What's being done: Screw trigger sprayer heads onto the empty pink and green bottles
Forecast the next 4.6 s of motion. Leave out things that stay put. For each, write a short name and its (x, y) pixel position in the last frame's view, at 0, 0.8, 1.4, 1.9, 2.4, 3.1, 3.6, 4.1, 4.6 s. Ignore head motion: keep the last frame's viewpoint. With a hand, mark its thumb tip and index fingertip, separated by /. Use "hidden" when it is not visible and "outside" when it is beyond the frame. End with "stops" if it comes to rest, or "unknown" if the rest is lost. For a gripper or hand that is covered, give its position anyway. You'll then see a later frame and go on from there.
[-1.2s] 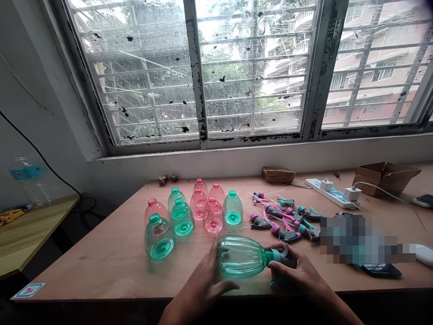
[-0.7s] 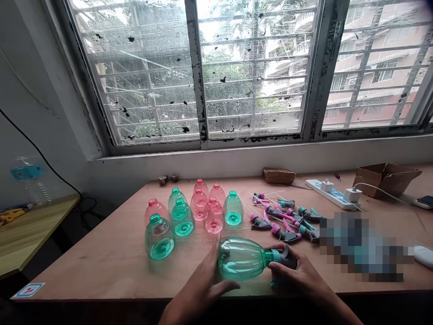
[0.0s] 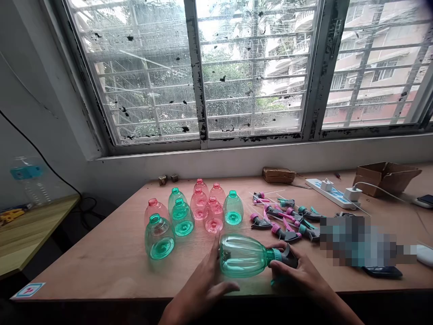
left hand: (236, 284)/(222, 229) (235, 282)/(220, 228) (236, 280)/(222, 228) (237, 286)/(226, 232) (236, 276)/(229, 236) (234, 281)/(222, 230) (236, 282)/(223, 229) (238, 284)/(222, 227) (237, 285)/(224, 232)

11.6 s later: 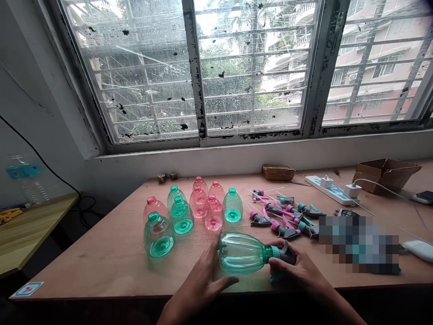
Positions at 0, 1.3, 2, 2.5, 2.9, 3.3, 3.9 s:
left hand: (235, 278)/(222, 228) (234, 276)/(222, 229) (236, 282)/(222, 230) (236, 284)/(225, 231) (236, 292)/(226, 231) (235, 286)/(221, 227) (236, 282)/(225, 231)

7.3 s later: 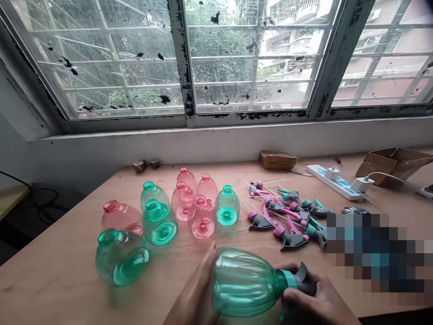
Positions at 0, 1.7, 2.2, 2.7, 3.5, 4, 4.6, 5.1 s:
green bottle with trigger sprayer: (250, 283) hidden hidden (278, 224) (293, 189) (301, 171) stops
pink plastic bottle: (202, 218) (202, 218) (202, 218) (202, 218) (202, 218) (202, 218) (202, 218) (215, 262)
pink and gray trigger sprayer head: (291, 240) (291, 240) (291, 240) (291, 240) (291, 240) (291, 240) (291, 240) (298, 247)

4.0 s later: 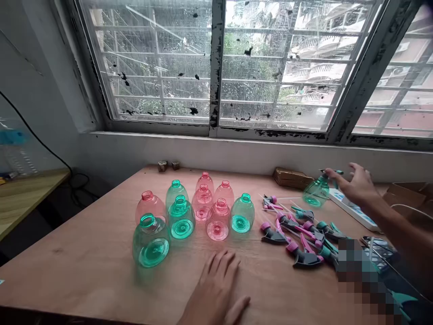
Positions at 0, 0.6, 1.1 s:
pink plastic bottle: (219, 220) (219, 220) (227, 263)
pink and gray trigger sprayer head: (304, 257) (304, 257) (314, 263)
left hand: (243, 299)/(242, 263) (229, 220)/(228, 197) (237, 277)/(219, 239)
right hand: (326, 168)/(351, 167) (293, 264)/(289, 245) (330, 253)/(314, 242)

